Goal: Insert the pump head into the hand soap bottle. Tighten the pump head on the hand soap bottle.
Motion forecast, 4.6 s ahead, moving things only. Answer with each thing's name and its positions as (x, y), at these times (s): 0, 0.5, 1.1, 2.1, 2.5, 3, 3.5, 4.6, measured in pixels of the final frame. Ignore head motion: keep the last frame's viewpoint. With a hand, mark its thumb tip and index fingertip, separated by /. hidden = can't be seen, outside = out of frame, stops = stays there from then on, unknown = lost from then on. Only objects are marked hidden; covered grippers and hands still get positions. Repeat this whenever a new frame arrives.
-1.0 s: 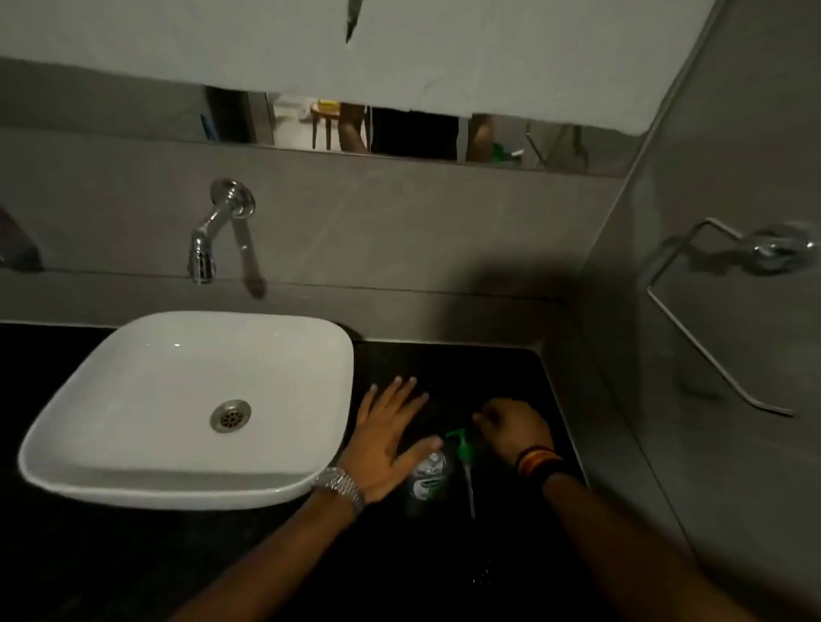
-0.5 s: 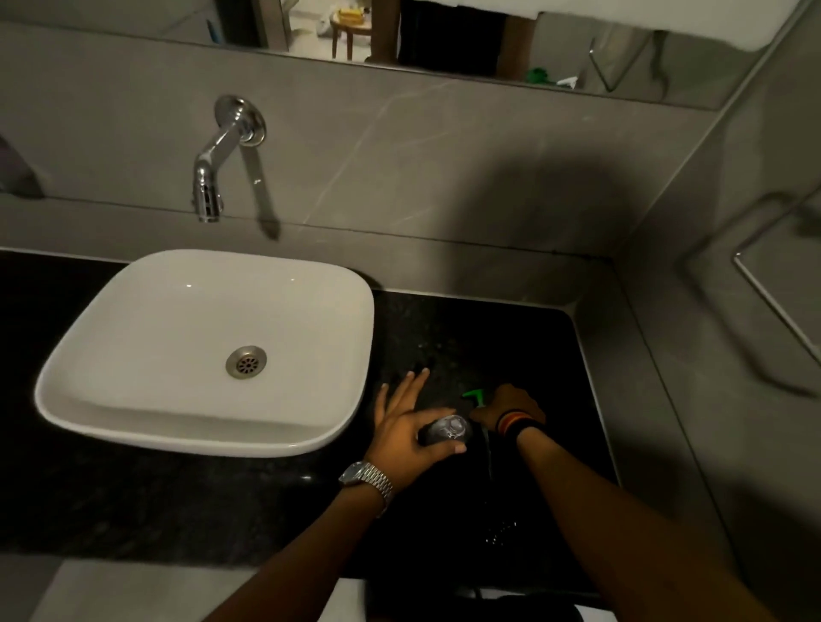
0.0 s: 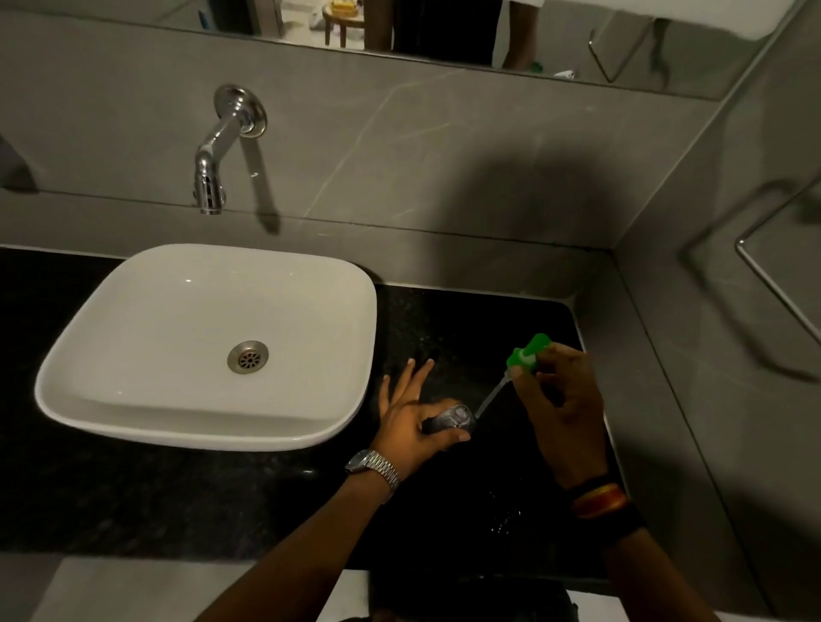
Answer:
green pump head with tube: (525, 358) (497, 367) (460, 407) (470, 404) (462, 410) (462, 404) (463, 402) (464, 414)
right hand: (514, 370)/(524, 361) (488, 383)/(492, 368) (456, 424)/(466, 407) (444, 417)/(473, 404) (457, 426)/(479, 415) (450, 428)/(462, 392) (459, 423)/(458, 399) (465, 411)/(471, 421)

